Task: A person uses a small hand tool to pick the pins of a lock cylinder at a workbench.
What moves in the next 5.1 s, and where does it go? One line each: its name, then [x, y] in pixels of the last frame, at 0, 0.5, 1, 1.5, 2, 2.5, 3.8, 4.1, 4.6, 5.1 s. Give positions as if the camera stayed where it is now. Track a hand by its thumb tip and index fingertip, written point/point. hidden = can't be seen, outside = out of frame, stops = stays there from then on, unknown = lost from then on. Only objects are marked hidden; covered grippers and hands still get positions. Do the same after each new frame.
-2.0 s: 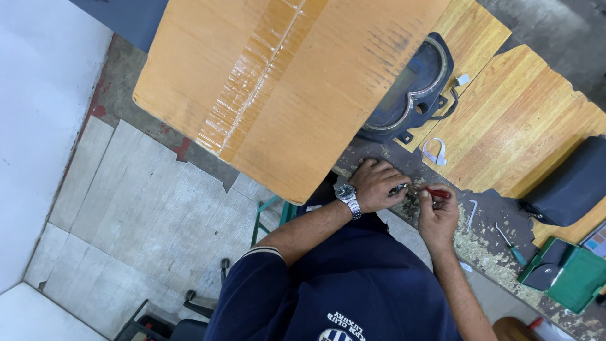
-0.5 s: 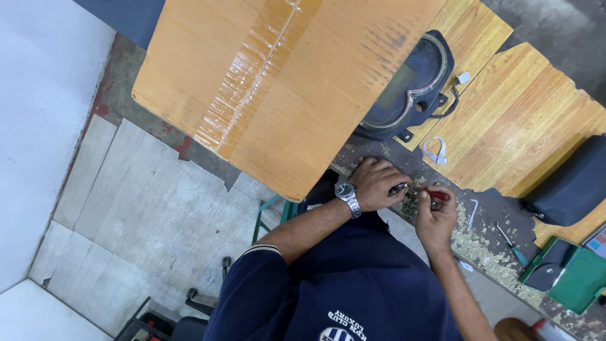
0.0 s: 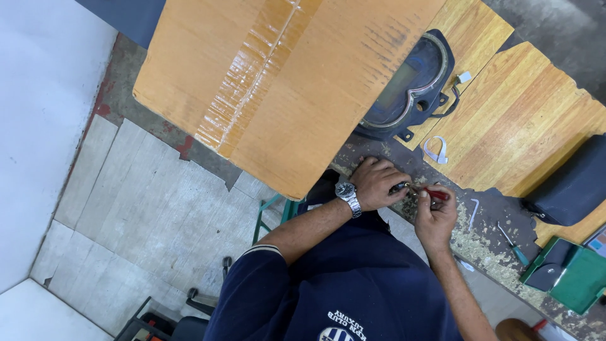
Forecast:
small metal lock cylinder: [399, 188] [398, 188] [398, 187] [399, 187] [401, 185] [402, 185] [428, 208] [443, 215] stops
red-handled pick tool: [433, 193] [435, 190] [440, 187] [454, 193] [446, 173] stops
left hand: [408, 186]/[410, 178] [406, 187]/[410, 179] [406, 188]/[408, 178] [407, 188]/[409, 178] [410, 192]/[413, 173] [404, 189]/[405, 175] [437, 215]/[449, 200] [449, 225]/[462, 211] stops
right hand: [427, 191]/[432, 190] [429, 190]/[434, 187] [432, 188]/[436, 184] [447, 191]/[453, 188] [444, 183]/[468, 170] [404, 192]/[411, 183] [420, 219]/[417, 214] stops

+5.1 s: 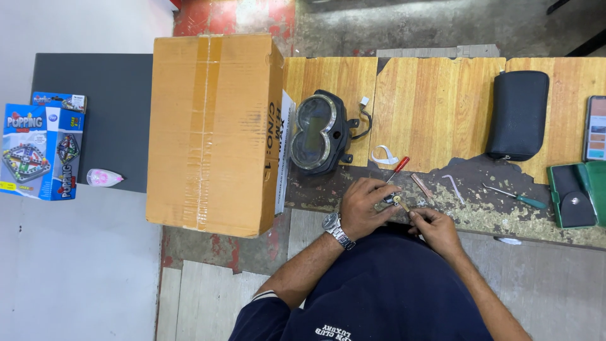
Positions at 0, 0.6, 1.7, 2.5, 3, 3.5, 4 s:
small metal lock cylinder: [391, 199] [385, 202] [389, 200] [410, 209] [407, 207] [411, 214] [411, 217]
thin metal tension wrench: [405, 209] hidden [403, 211] [433, 213] [432, 206] [430, 216] [431, 218]
left hand: [401, 205]/[399, 189] [399, 203]/[395, 188] [400, 205]/[399, 191] [415, 226]/[409, 179] [408, 217]/[410, 192] [411, 223]/[416, 201] [410, 224]/[413, 209]
right hand: [412, 213]/[409, 212] [412, 213]/[410, 212] [414, 210]/[413, 200] [418, 213]/[421, 205] [423, 220]/[432, 194] [418, 222]/[420, 210] [412, 218]/[420, 214]

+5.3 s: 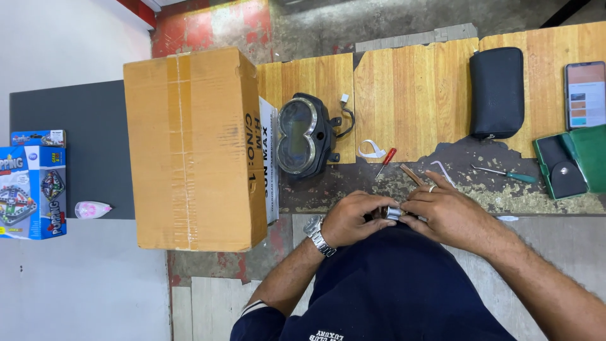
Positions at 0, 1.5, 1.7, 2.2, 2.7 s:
small metal lock cylinder: [393, 213] [364, 219] [326, 242] [207, 334] outside
left hand: [392, 225]/[396, 203] [369, 248]/[359, 228] [328, 272]/[322, 255] outside outside
right hand: [405, 220]/[402, 211] [383, 200]/[376, 198] [340, 219]/[340, 219] [213, 315]/[220, 308] outside

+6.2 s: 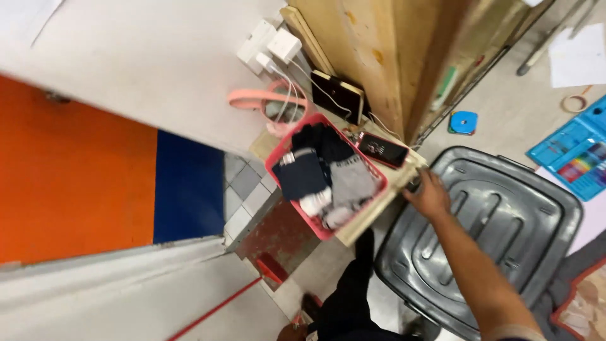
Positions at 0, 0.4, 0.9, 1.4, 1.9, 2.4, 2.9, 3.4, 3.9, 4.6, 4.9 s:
black phone in red case: [383, 150] [373, 144] [396, 174] [404, 175] [406, 183] [404, 183] [402, 182] [407, 184] [400, 174] [387, 154] [382, 146]
smartphone with bright screen: hidden hidden [381, 146] [381, 146] [381, 146] [381, 146] [392, 149] [398, 147] [415, 137] [409, 155] [413, 171]
left hand: [309, 328]/[303, 327] [291, 298]/[289, 303] [294, 283]/[290, 297] [293, 291]/[289, 305] [295, 299]/[294, 306] [380, 183]/[371, 177] [380, 161]/[389, 149] [383, 160]/[392, 149] [397, 154]/[410, 138] [390, 172]/[409, 159] [389, 181]/[412, 173]
right hand: [403, 192]/[417, 168] [381, 164]/[390, 134] [404, 195]/[413, 164] [409, 197]/[418, 169] [422, 199]/[414, 171] [422, 198]/[410, 167] [418, 202]/[414, 170] [420, 204]/[419, 174] [395, 175]/[405, 162] [405, 186]/[441, 142] [405, 201]/[448, 155]

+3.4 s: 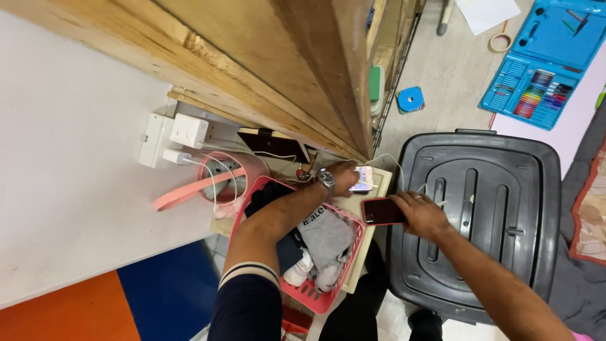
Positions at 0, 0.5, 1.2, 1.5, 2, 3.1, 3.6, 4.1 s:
small metal lock cylinder: hidden hidden hidden hidden [299, 246] [355, 286] [350, 300] [352, 298]
black phone in red case: [383, 210] [372, 209] [349, 207] [339, 207] stops
smartphone with bright screen: [358, 178] [369, 176] [370, 215] [382, 239] [427, 262] [433, 284] stops
left hand: [350, 193]/[353, 178] [360, 194]/[365, 173] [360, 223]/[373, 205] [363, 238]/[383, 223] [336, 250]/[327, 240] [379, 289]/[381, 285] [372, 304]/[374, 303] [374, 303]/[376, 300]
right hand: [405, 227]/[391, 195] [368, 205]/[372, 186] [382, 246]/[397, 187] [388, 269]/[411, 203] [423, 277]/[485, 253] [432, 292]/[497, 272] stops

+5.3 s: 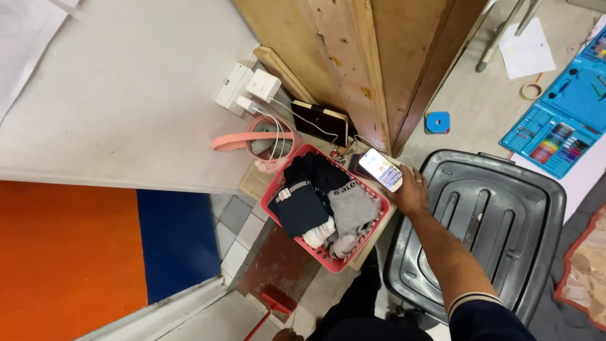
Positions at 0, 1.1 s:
smartphone with bright screen: [382, 170] [372, 185]
left hand: [308, 324]/[299, 326] [373, 308]/[360, 311]
right hand: [385, 191]/[402, 165] outside

